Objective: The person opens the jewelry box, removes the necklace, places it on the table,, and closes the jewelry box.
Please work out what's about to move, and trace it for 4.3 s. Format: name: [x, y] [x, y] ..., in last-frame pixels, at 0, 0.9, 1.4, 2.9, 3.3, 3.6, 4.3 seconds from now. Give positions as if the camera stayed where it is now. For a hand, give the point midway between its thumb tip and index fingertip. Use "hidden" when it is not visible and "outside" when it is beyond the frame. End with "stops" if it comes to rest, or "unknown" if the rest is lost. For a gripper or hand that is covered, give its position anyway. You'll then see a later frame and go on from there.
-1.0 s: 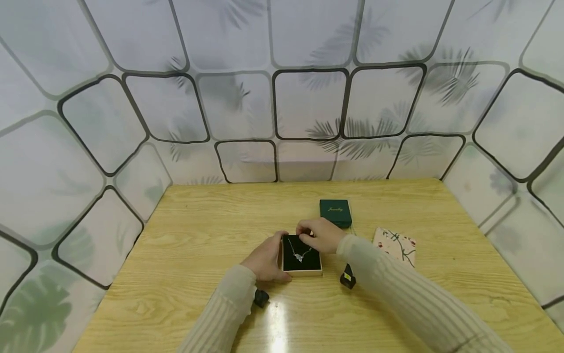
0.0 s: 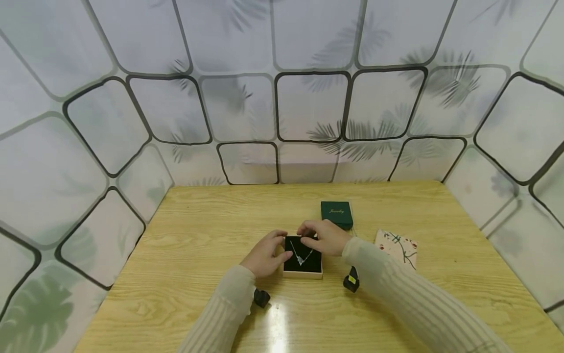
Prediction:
silver pendant necklace: [300, 258] [299, 257] [301, 258] [303, 242] [307, 239] [307, 235] [312, 226]
right hand: [298, 238] [295, 247] [299, 244] [300, 225] [304, 222] [302, 221] [307, 211]

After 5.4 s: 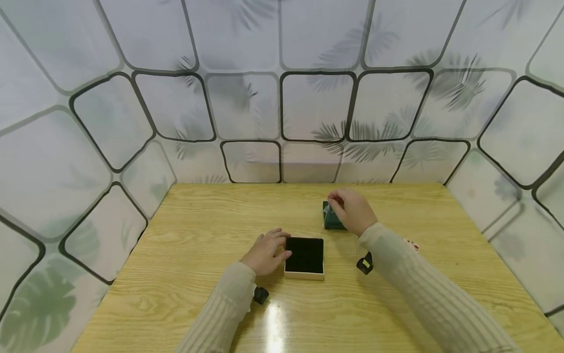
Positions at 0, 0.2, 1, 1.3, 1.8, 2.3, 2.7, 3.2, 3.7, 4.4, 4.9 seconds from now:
pale jewelry box base with black lining: [304, 258] [303, 258] [297, 257] [291, 257] [282, 255] [273, 253] stops
silver pendant necklace: [327, 213] [328, 213] [329, 209] [331, 206] [343, 198] [324, 216] [325, 225] [316, 234] [308, 241] [310, 237] [309, 248]
right hand: [328, 201] [330, 198] [334, 189] [337, 184] [344, 177] [330, 192] [321, 202] [308, 215] [308, 221] [312, 217] [312, 228]

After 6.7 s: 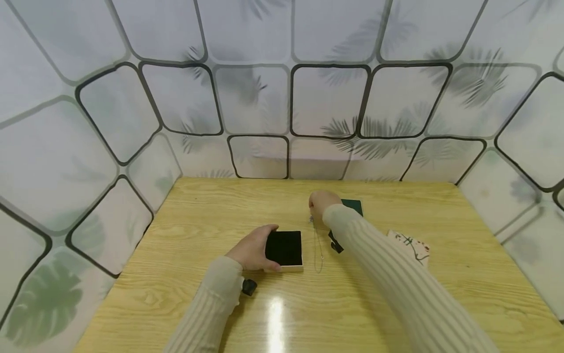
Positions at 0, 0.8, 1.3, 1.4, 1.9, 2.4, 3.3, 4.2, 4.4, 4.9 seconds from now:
silver pendant necklace: [316, 244] [320, 224] [327, 219] stops
right hand: [315, 210] [311, 199] [313, 188] [316, 184] [359, 182] [328, 226] [296, 232] stops

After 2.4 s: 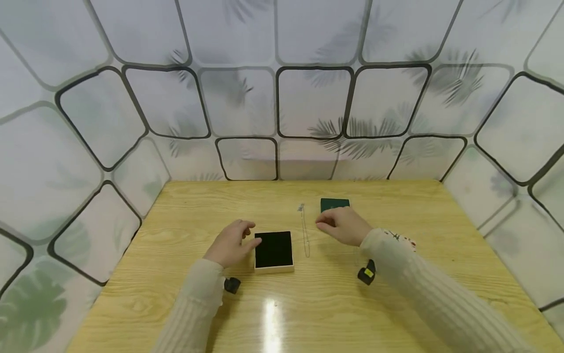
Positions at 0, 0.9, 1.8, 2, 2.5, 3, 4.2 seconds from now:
right hand: [316, 225] [285, 232] [285, 227] [285, 227] [287, 229] [291, 233] [292, 237]

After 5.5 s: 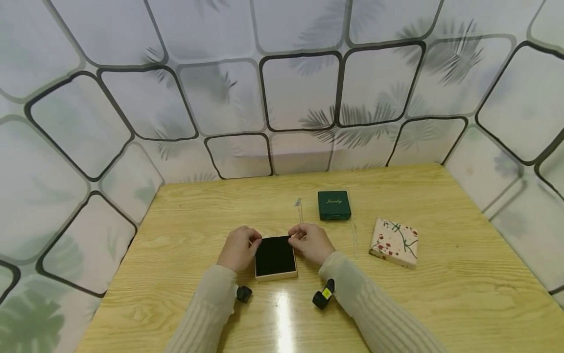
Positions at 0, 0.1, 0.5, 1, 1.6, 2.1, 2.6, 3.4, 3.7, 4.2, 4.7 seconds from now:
pale jewelry box base with black lining: [276, 258] [276, 258] [275, 258] [275, 259] [275, 259] [275, 259] [275, 260] [269, 260] [272, 274] [274, 278] [275, 278]
floral jewelry box lid: [395, 242] [395, 242] [395, 242] [395, 242] [394, 242] [392, 240] [359, 232] [292, 247] [280, 251] [274, 255] [276, 256]
left hand: [262, 240] [264, 240] [264, 251] [260, 259] [261, 260] unknown
right hand: [288, 238] [288, 237] [313, 217] [381, 210] [398, 240] [395, 241] [362, 232] [296, 245] [283, 248] [278, 253] [284, 253]

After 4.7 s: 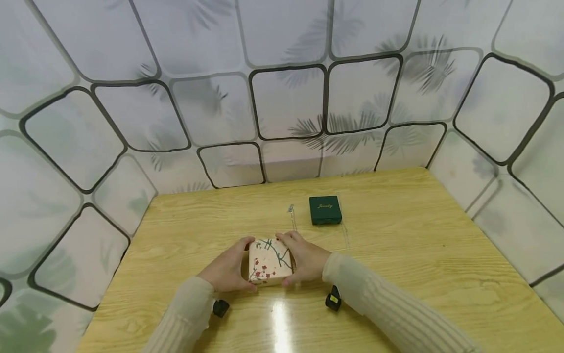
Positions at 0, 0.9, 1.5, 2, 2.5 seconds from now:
floral jewelry box lid: [270, 260] [271, 263] [272, 248] [272, 232] [273, 218]
left hand: [256, 262] [257, 266] [268, 251] [267, 235] [268, 221]
right hand: [277, 257] [278, 262] [280, 246] [328, 231] [358, 227]

